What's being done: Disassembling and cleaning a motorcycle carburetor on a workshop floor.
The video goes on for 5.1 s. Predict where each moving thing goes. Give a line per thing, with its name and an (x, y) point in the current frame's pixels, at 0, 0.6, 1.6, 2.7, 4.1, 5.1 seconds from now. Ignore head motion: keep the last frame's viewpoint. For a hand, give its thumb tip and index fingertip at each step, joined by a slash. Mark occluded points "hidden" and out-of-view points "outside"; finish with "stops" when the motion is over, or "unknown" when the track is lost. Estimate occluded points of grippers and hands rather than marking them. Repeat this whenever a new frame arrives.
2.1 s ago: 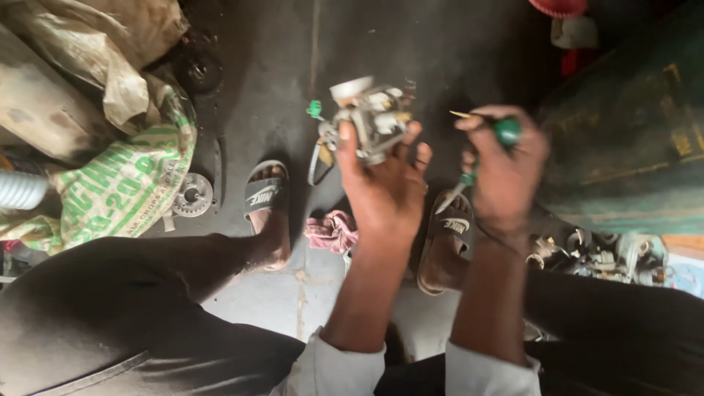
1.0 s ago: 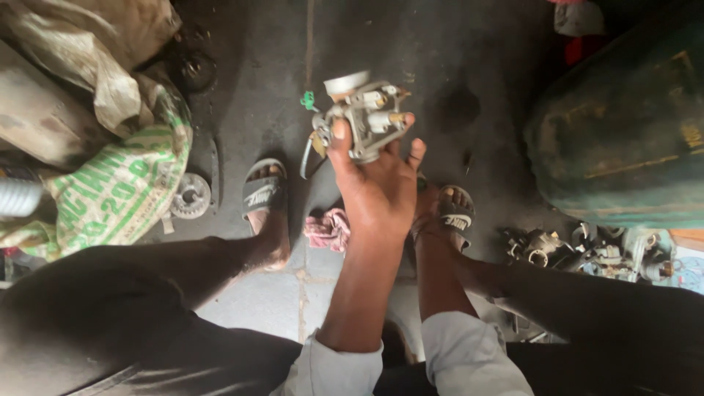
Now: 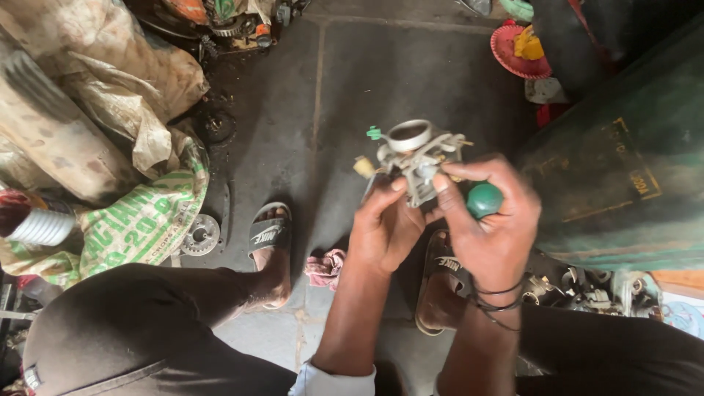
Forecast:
metal carburetor body: (417, 161) (384, 173) (389, 178) (385, 181) (408, 188) (391, 170)
green-handled screwdriver: (480, 202) (493, 228) (527, 266) (523, 270) (568, 295) (477, 219)
brass main jet tube: (451, 177) (410, 195) (412, 197) (412, 202) (433, 216) (435, 190)
left hand: (390, 181)/(418, 144) (354, 168)/(396, 150) (356, 177)/(406, 155) (342, 178)/(393, 152) (371, 171)/(424, 163) (352, 180)/(406, 151)
right hand: (437, 176)/(449, 169) (578, 233)/(517, 228) outside/(639, 364) outside/(636, 368) (549, 285)/(573, 291) (430, 201)/(439, 189)

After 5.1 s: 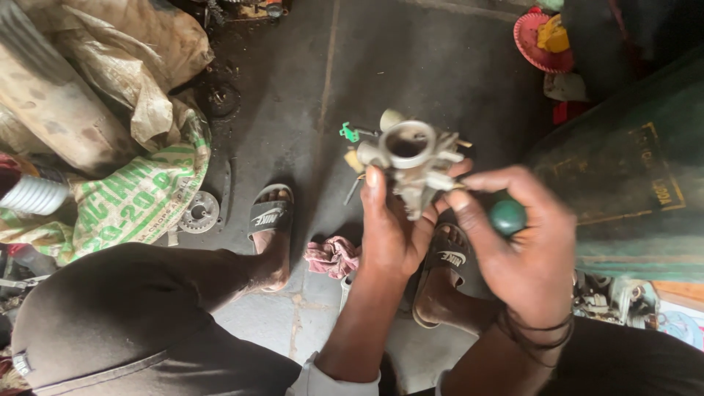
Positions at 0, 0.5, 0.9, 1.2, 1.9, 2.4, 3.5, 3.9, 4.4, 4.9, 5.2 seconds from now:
metal carburetor body: (411, 161) (448, 158) (441, 160) (447, 166) (455, 161) (462, 163) (493, 191) (519, 196) (527, 198) (513, 204) (487, 198)
green-handled screwdriver: (504, 219) (508, 233) (510, 234) (516, 229) (543, 210) (550, 212) (568, 199) hidden hidden hidden hidden
brass main jet tube: (460, 186) (483, 182) (502, 179) (499, 179) (498, 166) hidden hidden hidden hidden hidden hidden
left hand: (370, 169)/(427, 141) (466, 191)/(461, 164) (446, 185)/(452, 160) (428, 171)/(457, 155) (423, 163)/(468, 163) (427, 170)/(471, 165) (481, 242)/(467, 179) (490, 250)/(486, 187) (500, 247)/(508, 180) (490, 257)/(484, 187) (467, 248)/(468, 172)
right hand: (453, 197)/(464, 185) (504, 174)/(502, 177) (499, 186)/(503, 173) (508, 175)/(507, 185) (507, 174)/(518, 167) (508, 182)/(526, 170) (549, 177)/(538, 175) (518, 194)/(523, 168) (543, 201)/(522, 174) (535, 197)/(520, 170) (487, 208)/(495, 172)

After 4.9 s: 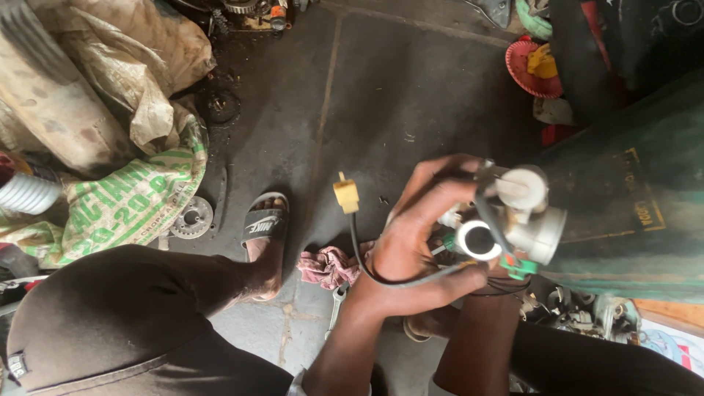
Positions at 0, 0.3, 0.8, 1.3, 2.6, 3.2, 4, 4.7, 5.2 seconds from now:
metal carburetor body: (512, 218) (485, 211) (432, 194) (430, 190) (416, 178) (414, 168) (423, 160) (439, 162) (444, 165)
brass main jet tube: hidden hidden hidden hidden (478, 205) (483, 200) (490, 190) (506, 184) (503, 185)
left hand: (488, 269)/(484, 201) (465, 259)/(468, 185) (406, 239)/(412, 186) (396, 237)/(406, 225) (388, 224)/(401, 177) (389, 213)/(411, 175) (401, 194)/(428, 168) (423, 178)/(454, 165) (428, 180)/(450, 166)
right hand: (529, 210)/(514, 184) (482, 220)/(491, 186) (505, 226)/(490, 226) (497, 222)/(487, 216) (488, 215)/(483, 200) (484, 210)/(486, 190) (483, 203)/(493, 181) (502, 194)/(504, 183) (506, 185)/(506, 186)

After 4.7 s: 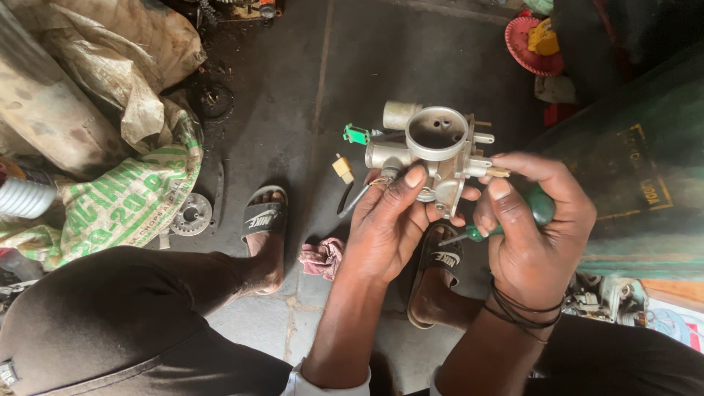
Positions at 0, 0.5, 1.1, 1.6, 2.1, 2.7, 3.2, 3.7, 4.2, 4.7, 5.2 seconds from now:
metal carburetor body: (429, 152) (435, 155) (389, 147) (365, 145) (373, 137) (352, 133) (347, 136) (332, 138) (330, 137) (328, 135) (337, 130)
green-handled screwdriver: (504, 223) (501, 222) (468, 213) (399, 263) (408, 226) (483, 195) (498, 178) (490, 182) (478, 179) (467, 201) (470, 208)
brass main jet tube: (498, 173) (496, 173) (458, 153) hidden hidden hidden hidden hidden hidden hidden hidden
left hand: (412, 169)/(445, 154) (418, 171)/(441, 156) (380, 154)/(399, 143) (353, 149)/(372, 136) (355, 142)/(375, 129) (317, 138)/(368, 120) (324, 144)/(349, 123) (310, 154)/(342, 126) (311, 150)/(348, 126) (308, 153)/(348, 122) (317, 151)/(357, 124)
right hand: (494, 183)/(497, 171) (498, 174)/(499, 174) (469, 157)/(467, 152) (397, 205)/(395, 210) (410, 194)/(407, 196) (560, 153)/(546, 149) (549, 200)/(606, 158) (546, 206)/(546, 184) (523, 202)/(565, 168) (505, 219)/(558, 176) (449, 213)/(485, 189)

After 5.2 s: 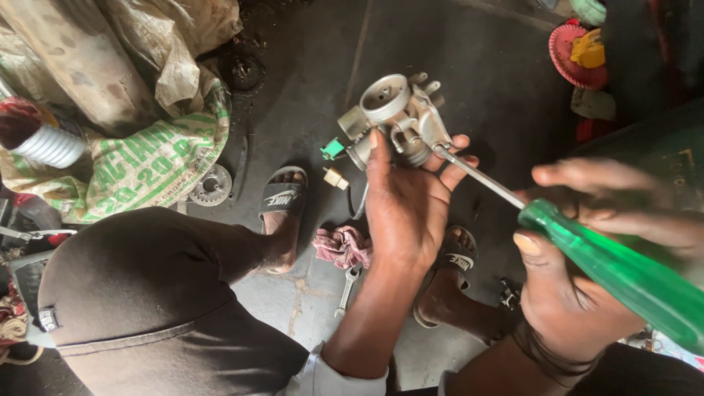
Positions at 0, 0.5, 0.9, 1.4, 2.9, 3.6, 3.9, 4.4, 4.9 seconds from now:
metal carburetor body: (394, 119) (402, 130) (401, 134) (410, 144) (410, 151) stops
green-handled screwdriver: (541, 217) (546, 217) (542, 198) (517, 178) (531, 157) (532, 148) (534, 146) (532, 143) (532, 149)
left hand: (371, 138)/(413, 114) (379, 143)/(421, 122) (378, 145)/(421, 123) (384, 149)/(426, 134) (389, 153)/(432, 144) stops
right hand: (518, 219)/(561, 198) (487, 194)/(577, 174) (493, 178)/(534, 173) (476, 169)/(502, 172) (493, 155)/(511, 165) (498, 158)/(500, 147) (498, 148)/(510, 155) (503, 152)/(511, 155) (488, 154)/(502, 132)

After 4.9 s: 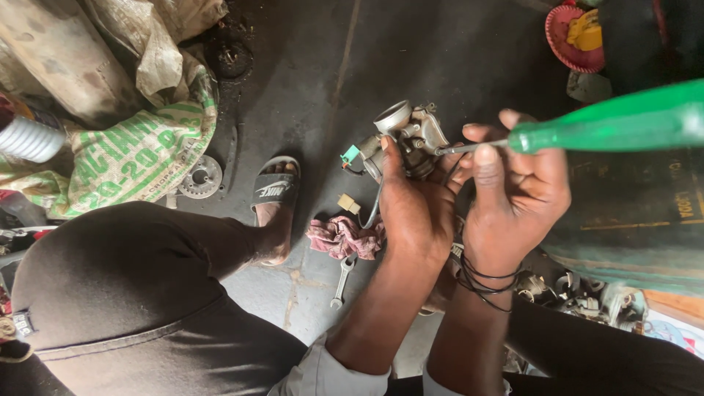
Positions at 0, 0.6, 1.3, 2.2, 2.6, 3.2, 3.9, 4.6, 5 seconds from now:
green-handled screwdriver: (530, 137) (532, 135) (571, 175) (555, 169) (552, 166) (554, 151) (538, 132) (541, 136) (535, 135)
right hand: (485, 143)/(499, 120) (487, 137)/(511, 137) (524, 140)/(545, 132) (504, 153)/(524, 157) (504, 151)/(520, 155) (495, 145)/(545, 140) (503, 141)/(507, 131) (502, 136)/(508, 137) (500, 142)/(525, 126)

